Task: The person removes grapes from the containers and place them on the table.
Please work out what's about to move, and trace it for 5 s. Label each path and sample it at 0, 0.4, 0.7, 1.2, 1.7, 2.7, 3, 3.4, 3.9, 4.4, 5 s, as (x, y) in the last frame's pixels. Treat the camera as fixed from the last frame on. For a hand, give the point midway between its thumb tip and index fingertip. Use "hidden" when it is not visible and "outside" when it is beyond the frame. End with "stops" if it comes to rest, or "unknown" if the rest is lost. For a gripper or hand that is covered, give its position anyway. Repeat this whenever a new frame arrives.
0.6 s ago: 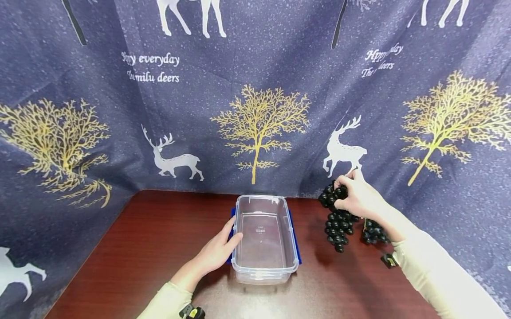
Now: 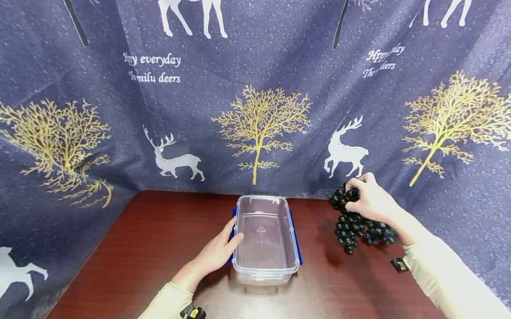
bunch of black grapes: (347, 220) (352, 221) (356, 222) (358, 222) (361, 223) (348, 226) (347, 225) (345, 225) stops
right hand: (349, 200) (355, 200) (358, 201) (359, 203) (360, 203) (344, 206) (342, 206) (339, 205) stops

